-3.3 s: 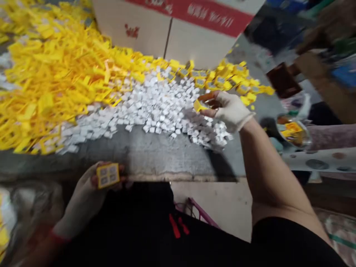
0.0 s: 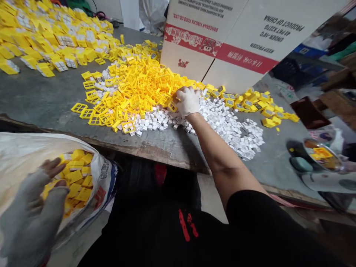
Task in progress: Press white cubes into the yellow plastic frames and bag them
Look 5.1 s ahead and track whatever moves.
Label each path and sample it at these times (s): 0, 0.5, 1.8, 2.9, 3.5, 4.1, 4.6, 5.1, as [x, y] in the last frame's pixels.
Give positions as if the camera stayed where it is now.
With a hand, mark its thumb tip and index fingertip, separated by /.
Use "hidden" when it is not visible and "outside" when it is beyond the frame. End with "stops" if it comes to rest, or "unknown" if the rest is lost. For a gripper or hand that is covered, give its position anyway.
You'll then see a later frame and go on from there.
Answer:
yellow plastic window frame: hidden [151, 177] [150, 171] [147, 173] [156, 177] [191, 184] [186, 168] [189, 179]
small white cube: hidden hidden hidden hidden [161, 178] [193, 189] [189, 172] [192, 185]
left hand: [71, 184]/[60, 161] [149, 176]/[154, 170] [154, 170]/[153, 166] [145, 170]/[146, 164] [156, 178]/[155, 167] [194, 184]/[188, 178] [185, 168]/[185, 162] [190, 173]/[190, 173]
right hand: [175, 100]/[173, 98] [148, 158]/[144, 155] [209, 134]/[211, 125] [162, 140]/[161, 138] [161, 176]/[164, 174] [189, 181]/[189, 180] [205, 150]/[205, 145] unknown

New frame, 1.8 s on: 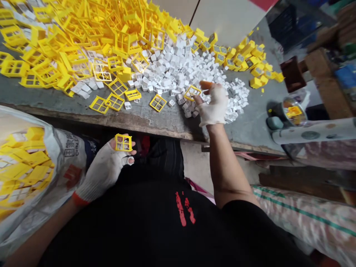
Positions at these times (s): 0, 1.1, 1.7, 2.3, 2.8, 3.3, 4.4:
yellow plastic window frame: [123, 142] [117, 144] [126, 147] [167, 150] [163, 135] [165, 145] [163, 145]
small white cube: hidden hidden [136, 148] [169, 155] [166, 139] [169, 151] [167, 148]
left hand: [126, 141]/[127, 137] [112, 141]/[116, 135] [123, 148]/[126, 138] [169, 149]/[165, 145] [161, 134]/[162, 128] [165, 138]/[167, 139] [161, 140]/[160, 135]
right hand: [191, 96]/[194, 84] [136, 106]/[136, 105] [136, 146]/[140, 144] [168, 148]/[167, 147] [186, 116]/[187, 110] unknown

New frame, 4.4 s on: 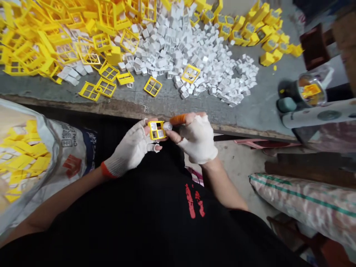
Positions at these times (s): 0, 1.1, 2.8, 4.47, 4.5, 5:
yellow plastic window frame: [157, 131] [155, 134] hidden [119, 102] [118, 102] [130, 136]
yellow plastic housing: hidden hidden hidden [192, 67] [185, 84] [169, 101]
left hand: [154, 125]/[155, 121] [154, 126]/[156, 129] unknown
right hand: [165, 130]/[168, 124] [166, 139]/[157, 135] [144, 145]/[143, 135] [187, 71]/[183, 62] [182, 83]/[178, 76] [167, 111]/[168, 93]

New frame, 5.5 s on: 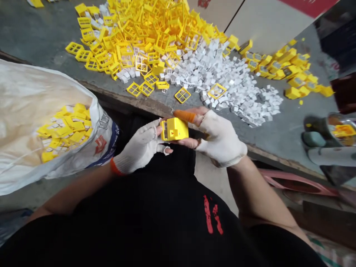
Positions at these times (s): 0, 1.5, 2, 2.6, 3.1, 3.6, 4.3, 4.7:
yellow plastic window frame: [182, 95] [182, 95] [182, 95] [170, 117] [148, 113] [155, 118] [159, 123] [153, 123]
small white cube: hidden hidden hidden hidden [182, 90] [179, 106] [161, 118] [152, 118]

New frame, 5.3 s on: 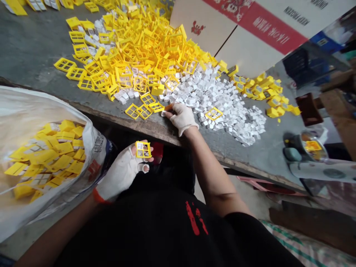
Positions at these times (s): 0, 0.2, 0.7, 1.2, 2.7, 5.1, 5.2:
yellow plastic window frame: [144, 150] [149, 151] [154, 145] [177, 150] [186, 161] hidden [171, 131]
small white cube: [140, 147] [146, 147] [152, 142] [176, 146] [184, 156] hidden hidden
small white cube: [164, 113] [174, 125] [171, 127] [180, 155] [188, 166] hidden hidden
left hand: [142, 145]/[146, 143] [148, 147]/[151, 146] [154, 142]/[156, 139] [179, 147]/[179, 145] [191, 155]/[186, 155] unknown
right hand: [165, 115]/[164, 113] [175, 124]/[172, 123] [170, 131]/[169, 129] [186, 158]/[182, 151] [203, 156]/[193, 149] [255, 84]/[262, 82] [252, 83]/[258, 79]

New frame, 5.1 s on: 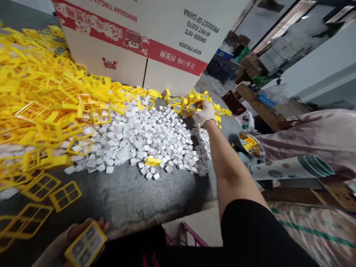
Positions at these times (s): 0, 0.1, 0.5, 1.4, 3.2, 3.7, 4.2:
yellow plastic window frame: hidden [91, 243] outside outside hidden hidden hidden
yellow plastic housing: hidden [192, 111] [146, 196] outside hidden hidden hidden
yellow plastic window frame: [152, 161] [152, 161] [152, 161] [152, 161] [156, 161] outside outside
right hand: [190, 109]/[195, 104] [184, 115]/[188, 108] [142, 191]/[139, 192] outside [149, 160]/[159, 157] outside [149, 177]/[150, 172]

